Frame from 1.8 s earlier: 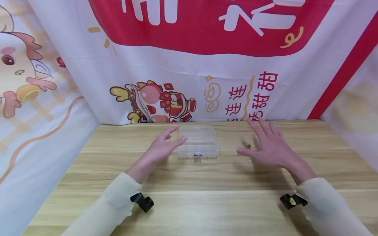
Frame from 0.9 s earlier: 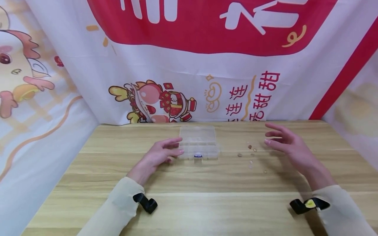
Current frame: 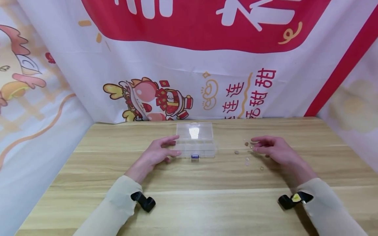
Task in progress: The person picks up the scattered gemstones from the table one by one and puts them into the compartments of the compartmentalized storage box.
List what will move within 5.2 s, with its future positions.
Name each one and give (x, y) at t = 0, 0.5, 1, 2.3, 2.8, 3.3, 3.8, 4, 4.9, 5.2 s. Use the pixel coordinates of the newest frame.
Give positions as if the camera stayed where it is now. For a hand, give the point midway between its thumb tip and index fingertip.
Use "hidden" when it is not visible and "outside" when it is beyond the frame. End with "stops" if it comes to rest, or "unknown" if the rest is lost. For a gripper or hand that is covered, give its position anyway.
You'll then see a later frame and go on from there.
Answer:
pale yellow gemstone: (251, 147) (251, 147) (251, 147) (241, 138) (232, 136) (216, 135) (213, 138) (213, 138) (212, 141) (211, 141)
right hand: (249, 144) (246, 145) (247, 147) (238, 138) (229, 136) (214, 135) (211, 138) (211, 139) (210, 142) (209, 142)

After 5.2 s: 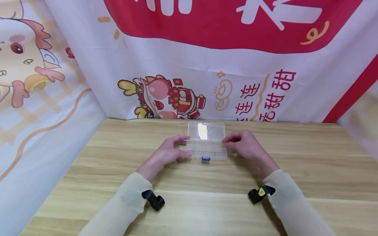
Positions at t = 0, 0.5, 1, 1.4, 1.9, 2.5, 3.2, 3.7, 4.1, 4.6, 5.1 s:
right hand: (220, 143) (220, 144) (219, 144) (219, 145) (219, 145) (220, 144) (239, 131) (253, 136) (254, 140) stops

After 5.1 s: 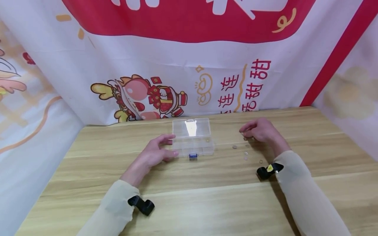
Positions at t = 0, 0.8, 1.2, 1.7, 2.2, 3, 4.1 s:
clear gemstone: (240, 132) (241, 124) (233, 119) (220, 122) (211, 126) (204, 135) (202, 141)
right hand: (239, 132) (238, 125) (230, 120) (218, 122) (210, 127) (202, 135) (201, 142)

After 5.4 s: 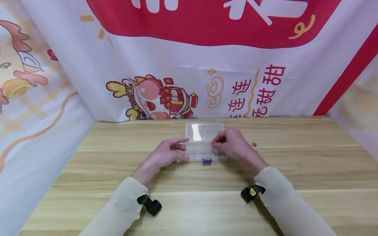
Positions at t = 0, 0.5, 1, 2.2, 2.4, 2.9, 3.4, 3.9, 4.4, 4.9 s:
right hand: (210, 145) (210, 145) (210, 145) (209, 144) (210, 141) (227, 134) (243, 136) (250, 144) (249, 145) (247, 143)

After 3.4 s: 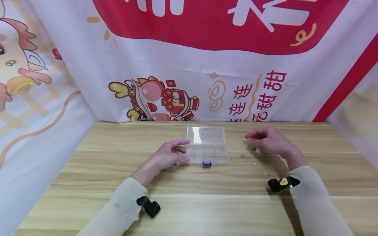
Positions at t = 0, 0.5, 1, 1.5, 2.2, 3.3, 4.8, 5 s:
brown gemstone: (254, 148) (254, 148) (254, 148) (252, 147) (236, 137) (213, 138) (205, 146) (205, 147)
right hand: (243, 139) (250, 148) (249, 149) (247, 147) (233, 138) (211, 137) (203, 147) (202, 147)

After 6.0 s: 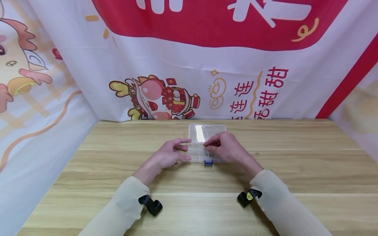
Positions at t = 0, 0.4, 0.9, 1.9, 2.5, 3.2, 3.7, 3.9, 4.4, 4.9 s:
gray gemstone: (245, 154) (245, 154) (245, 154) (245, 154) (245, 154) (245, 154) (242, 151) (239, 147) (233, 138) (224, 135)
right hand: (202, 147) (202, 148) (202, 148) (205, 145) (231, 143) (242, 152) (239, 152) (236, 147) (230, 137) (221, 134)

